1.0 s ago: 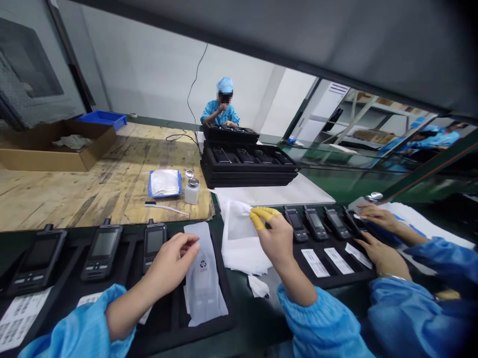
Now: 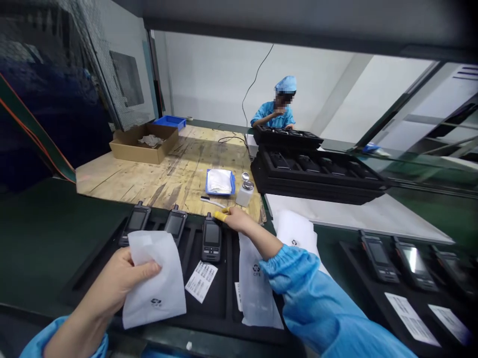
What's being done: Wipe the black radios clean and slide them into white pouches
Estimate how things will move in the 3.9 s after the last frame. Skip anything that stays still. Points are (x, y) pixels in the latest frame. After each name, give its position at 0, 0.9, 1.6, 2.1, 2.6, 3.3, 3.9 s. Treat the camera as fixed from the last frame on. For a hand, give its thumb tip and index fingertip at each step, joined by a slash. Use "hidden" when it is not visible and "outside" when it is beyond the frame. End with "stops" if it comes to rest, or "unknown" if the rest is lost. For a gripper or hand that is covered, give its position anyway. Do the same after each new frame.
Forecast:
white pouch: (155, 278) (184, 278) (189, 260) (201, 254) (198, 258) (212, 230) (208, 261)
black radio: (211, 239) (218, 212) (225, 215) (217, 224) (201, 214) (214, 226) hidden
left hand: (162, 262)/(161, 258) (188, 259)/(183, 268) (193, 246)/(185, 263) (205, 247)/(202, 234) (189, 227)/(194, 221) (185, 211)/(199, 211) (206, 209)/(206, 224)

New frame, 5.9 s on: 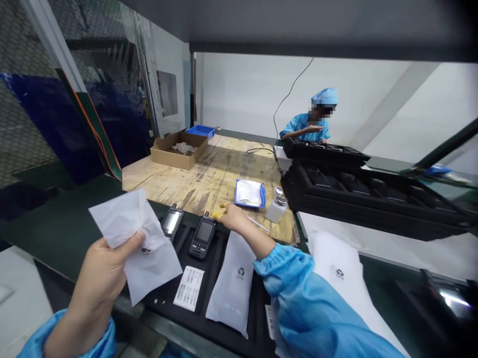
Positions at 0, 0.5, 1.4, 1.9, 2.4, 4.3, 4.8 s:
white pouch: (138, 244) (148, 257) (190, 264) (197, 255) (200, 256) (190, 272) (190, 272)
white pouch: hidden hidden hidden hidden hidden (320, 254) (340, 205)
black radio: (202, 238) (208, 232) (242, 203) (239, 221) (210, 205) hidden hidden
left hand: (146, 228)/(143, 226) (147, 247)/(145, 245) (197, 251)/(190, 262) (206, 248)/(203, 248) (201, 226)/(201, 225) unknown

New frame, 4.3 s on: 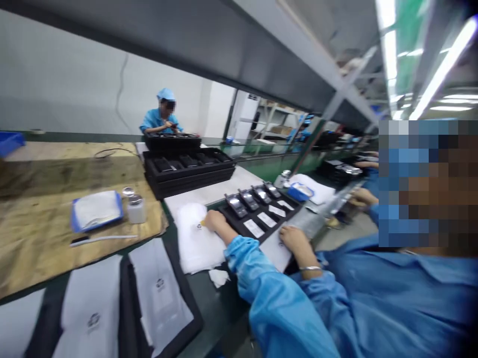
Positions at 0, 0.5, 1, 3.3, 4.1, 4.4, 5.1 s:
white pouch: (194, 234) (190, 192) outside outside outside outside outside

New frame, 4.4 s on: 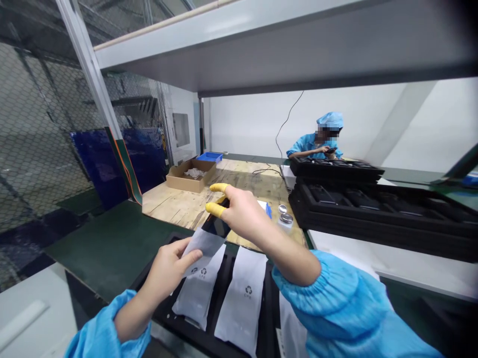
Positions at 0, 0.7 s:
white pouch: (199, 255) (210, 243)
left hand: (203, 250)/(206, 245) (196, 212)/(202, 224)

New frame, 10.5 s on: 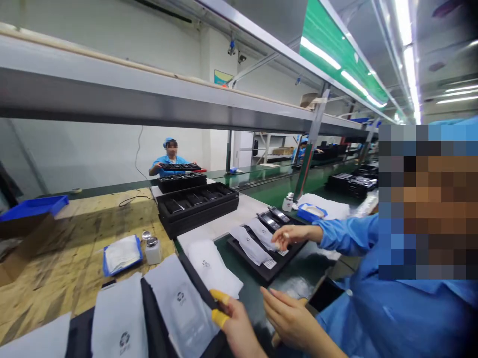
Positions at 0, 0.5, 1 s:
white pouch: (181, 303) (220, 250) (264, 191)
white pouch: (119, 320) (185, 253) (244, 192)
white pouch: (37, 341) (145, 254) (217, 197)

